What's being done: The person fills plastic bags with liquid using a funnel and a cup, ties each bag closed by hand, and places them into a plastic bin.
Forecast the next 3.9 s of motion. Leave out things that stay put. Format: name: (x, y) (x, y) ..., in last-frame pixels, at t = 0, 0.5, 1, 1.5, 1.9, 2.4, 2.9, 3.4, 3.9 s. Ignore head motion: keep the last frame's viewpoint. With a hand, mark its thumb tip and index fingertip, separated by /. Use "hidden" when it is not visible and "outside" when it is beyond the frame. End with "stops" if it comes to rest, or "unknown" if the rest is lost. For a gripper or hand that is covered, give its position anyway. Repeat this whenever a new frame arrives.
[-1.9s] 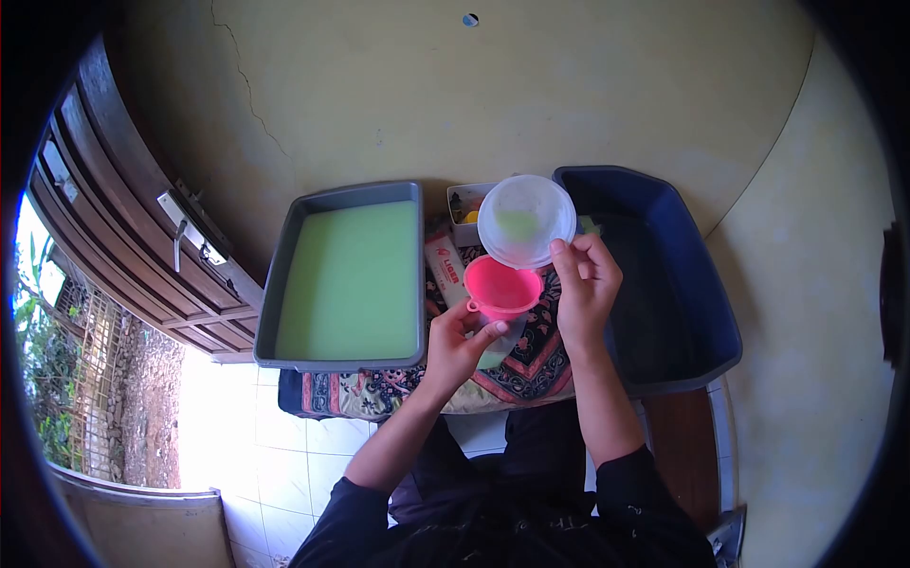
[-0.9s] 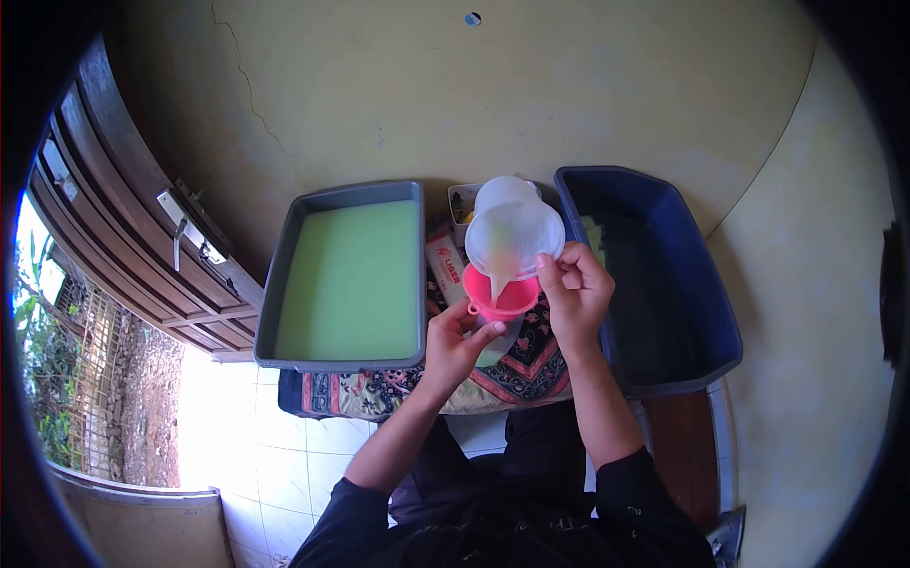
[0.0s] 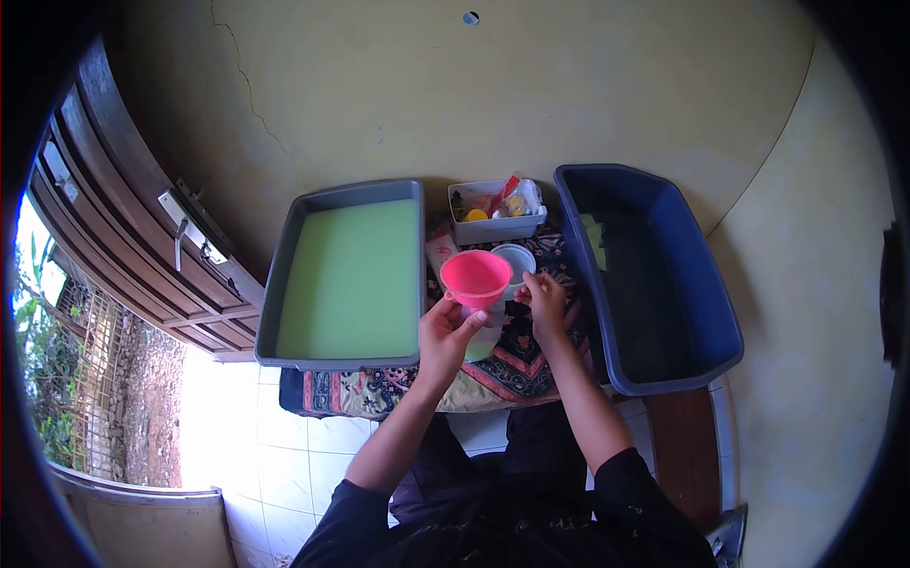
pink funnel: (476, 277) (500, 283) (522, 254) (514, 265) stops
translucent plastic cup: (515, 267) (511, 287) stops
narrow clear plastic bag: (483, 338) (492, 342) (486, 332) (484, 334) (497, 355) (503, 343) (485, 359) (494, 366) (513, 334)
left hand: (486, 315)/(479, 294) (499, 318)/(493, 301) (487, 310)/(483, 310) (492, 319)/(486, 312) (481, 329)/(509, 329) (501, 342)/(519, 357) (499, 335)/(503, 354) stops
right hand: (525, 273)/(527, 283) (509, 305)/(520, 283) (515, 271)/(526, 267) (489, 333)/(491, 311) (506, 328)/(503, 326) (521, 319)/(516, 315) (507, 341)/(495, 322) (512, 343)/(524, 343) (534, 311)/(531, 330)

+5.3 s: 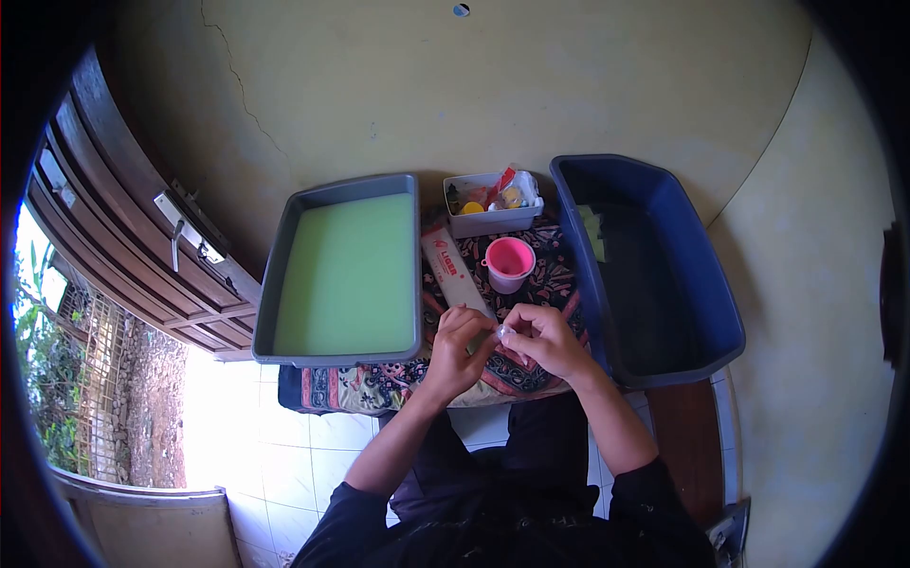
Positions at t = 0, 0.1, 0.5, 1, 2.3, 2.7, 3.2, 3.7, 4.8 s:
narrow clear plastic bag: (495, 338) (496, 338) (492, 340) (494, 348) (504, 342) (495, 348) (497, 340) (496, 341) (503, 318)
left hand: (496, 338)/(492, 329) (495, 338)/(491, 330) (498, 340)/(495, 330) (499, 327)/(496, 325) (503, 319)/(501, 316) (498, 318)/(494, 312) (509, 323)/(504, 313) (508, 332)/(499, 312) (498, 324)/(496, 312)
right hand: (503, 335)/(507, 339) (504, 340)/(510, 341) (503, 342)/(509, 339) (506, 329)/(515, 331) (516, 308)/(520, 298) (521, 315)/(505, 301) (510, 317)/(516, 315) (522, 312)/(516, 320) (535, 294)/(519, 287)

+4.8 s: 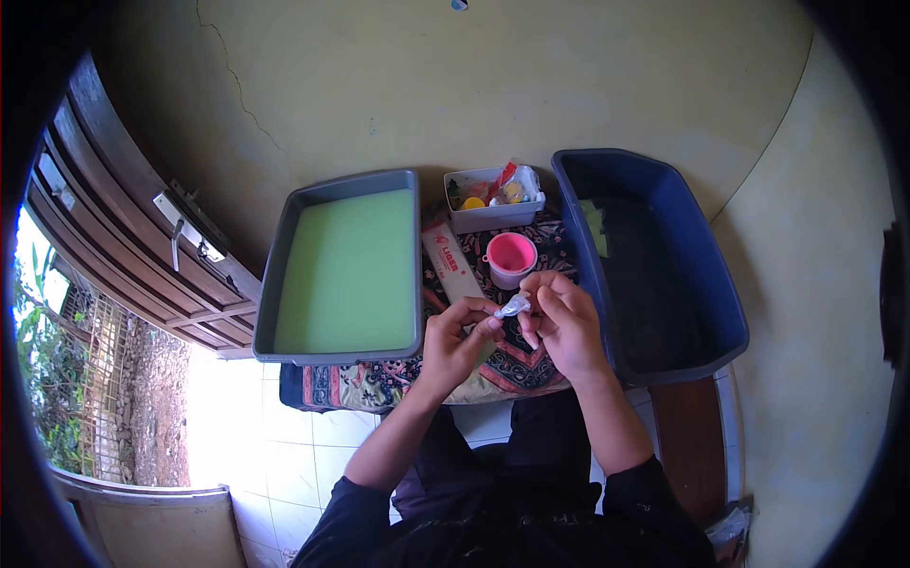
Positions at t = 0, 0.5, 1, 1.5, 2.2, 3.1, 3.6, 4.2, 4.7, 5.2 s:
narrow clear plastic bag: (503, 315) (524, 321) (534, 327) (528, 347) (504, 315) (510, 332) (596, 314) (629, 263) (602, 253) (603, 254)
left hand: (499, 321)/(497, 309) (521, 326)/(513, 325) (525, 336)/(516, 337) (531, 347)/(527, 341) (496, 316)/(491, 296) (498, 322)/(488, 310) (568, 305)/(569, 299) (614, 256)/(610, 249) (589, 238)/(582, 231) (589, 243)/(582, 241)
right hand: (536, 291)/(520, 283) (533, 298)/(530, 309) (558, 285)/(549, 307) (539, 287)/(529, 298) (519, 322)/(520, 317) (523, 337)/(522, 324) (625, 320)/(621, 300) (644, 267)/(637, 264) (618, 257)/(605, 257) (616, 268)/(603, 259)

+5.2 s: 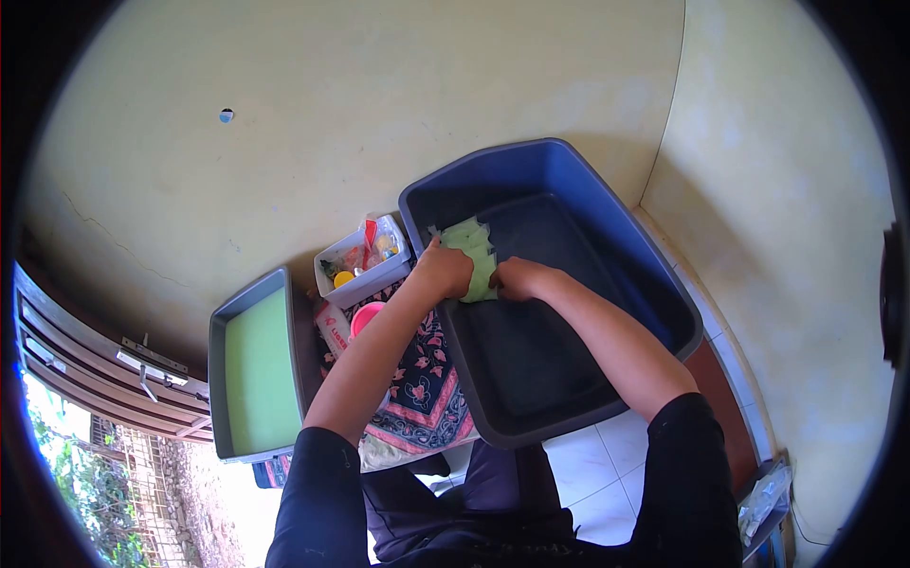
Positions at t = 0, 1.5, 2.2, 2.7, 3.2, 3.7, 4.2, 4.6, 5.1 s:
narrow clear plastic bag: (481, 285) (434, 309) stops
narrow clear plastic bag: hidden hidden hidden hidden (363, 408) (360, 415) (364, 416) (363, 420) (344, 433)
left hand: (453, 283)/(451, 280) (363, 412)/(350, 397) (358, 404)/(359, 400) (366, 407)/(363, 393) (367, 408)/(369, 398) (355, 420)/(352, 406) (334, 404)/(332, 383) (342, 394)/(351, 388) (340, 402)/(339, 399)
right hand: (503, 294)/(490, 287) (370, 416)/(365, 409) (375, 403)/(375, 392) (365, 398)/(364, 393) (367, 424)/(366, 424) (382, 421)/(382, 402) (366, 387)/(367, 385) (366, 400)/(369, 395) (344, 410)/(332, 396)

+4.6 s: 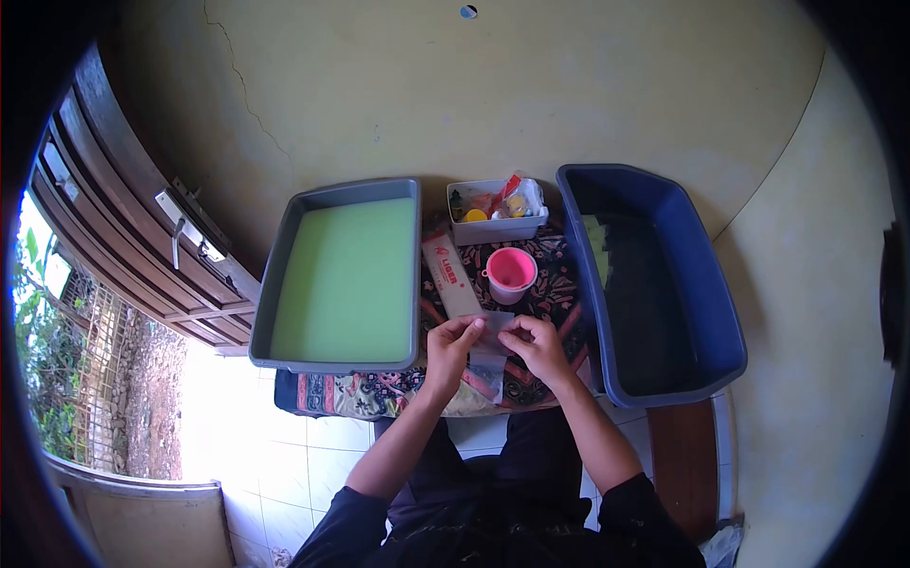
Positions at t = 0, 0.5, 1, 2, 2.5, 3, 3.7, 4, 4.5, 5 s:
pink funnel: (510, 268) (510, 268) (511, 268) (529, 296) (506, 307) (487, 287) (403, 300) (267, 282) (232, 267) (253, 263)
translucent plastic cup: (508, 291) (508, 291) (508, 291) (508, 291) (508, 291) (508, 291) (497, 255) (376, 240) (340, 263) (339, 288)
narrow clear plastic bag: (488, 355) (482, 362) (485, 359) (482, 363) (479, 364) (483, 345) (440, 355) (332, 339) (289, 315) (314, 326)
left hand: (480, 322)/(486, 320) (483, 329)/(479, 326) (488, 334)/(482, 332) (485, 334)/(480, 330) (485, 331)/(482, 323) (484, 325)/(480, 308) (419, 341)/(412, 317) (297, 319)/(291, 296) (259, 297)/(258, 280) (278, 294)/(281, 280)
right hand: (500, 336)/(501, 333) (499, 337)/(500, 317) (512, 291)/(515, 276) (565, 305)/(555, 301) (528, 325)/(523, 321) (549, 293)/(554, 284) (523, 263)/(523, 277) (436, 241)/(444, 257) (383, 273)/(388, 272) (381, 281)/(389, 283)

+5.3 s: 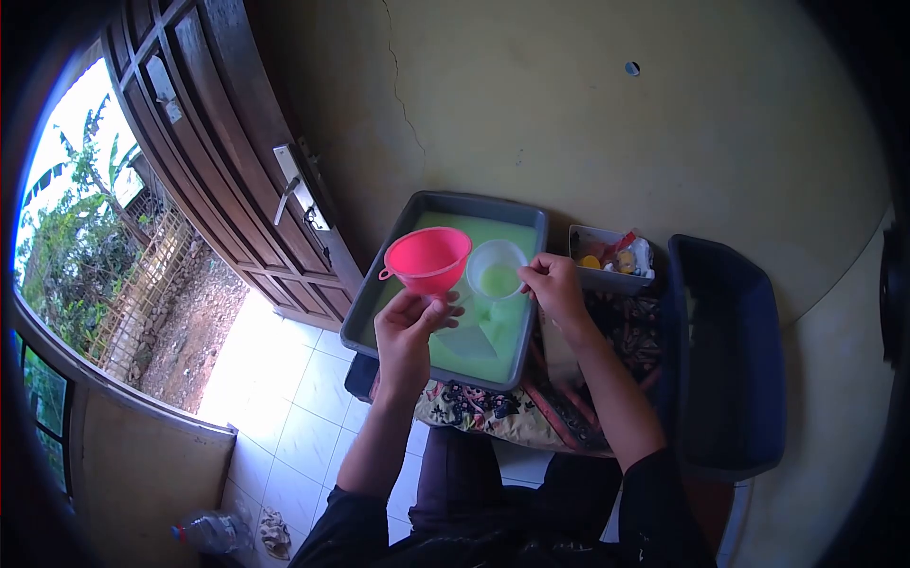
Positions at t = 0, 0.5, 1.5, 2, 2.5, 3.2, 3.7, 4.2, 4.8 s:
pink funnel: (428, 260) (440, 267) (491, 259) (489, 252) (487, 255) (490, 256) (492, 261) (493, 250) (583, 258)
translucent plastic cup: (498, 270) (501, 264) (488, 191) (508, 178) (498, 184) (509, 189) (501, 194) (559, 208) (629, 317)
narrow clear plastic bag: (466, 335) (468, 341) (489, 333) (490, 332) (489, 333) (492, 336) (491, 338) (500, 329) (585, 338)
left hand: (443, 300)/(444, 287) (450, 306)/(451, 296) (489, 295)/(488, 278) (490, 294)/(489, 277) (487, 295)/(487, 281) (491, 297)/(491, 283) (491, 298)/(490, 283) (497, 290)/(496, 277) (583, 300)/(582, 288)
right hand: (519, 271)/(525, 280) (521, 259)/(523, 271) (525, 205)/(538, 223) (542, 187)/(542, 208) (535, 206)/(544, 222) (543, 203)/(548, 224) (533, 220)/(543, 236) (592, 214)/(591, 234) (639, 324)/(634, 338)

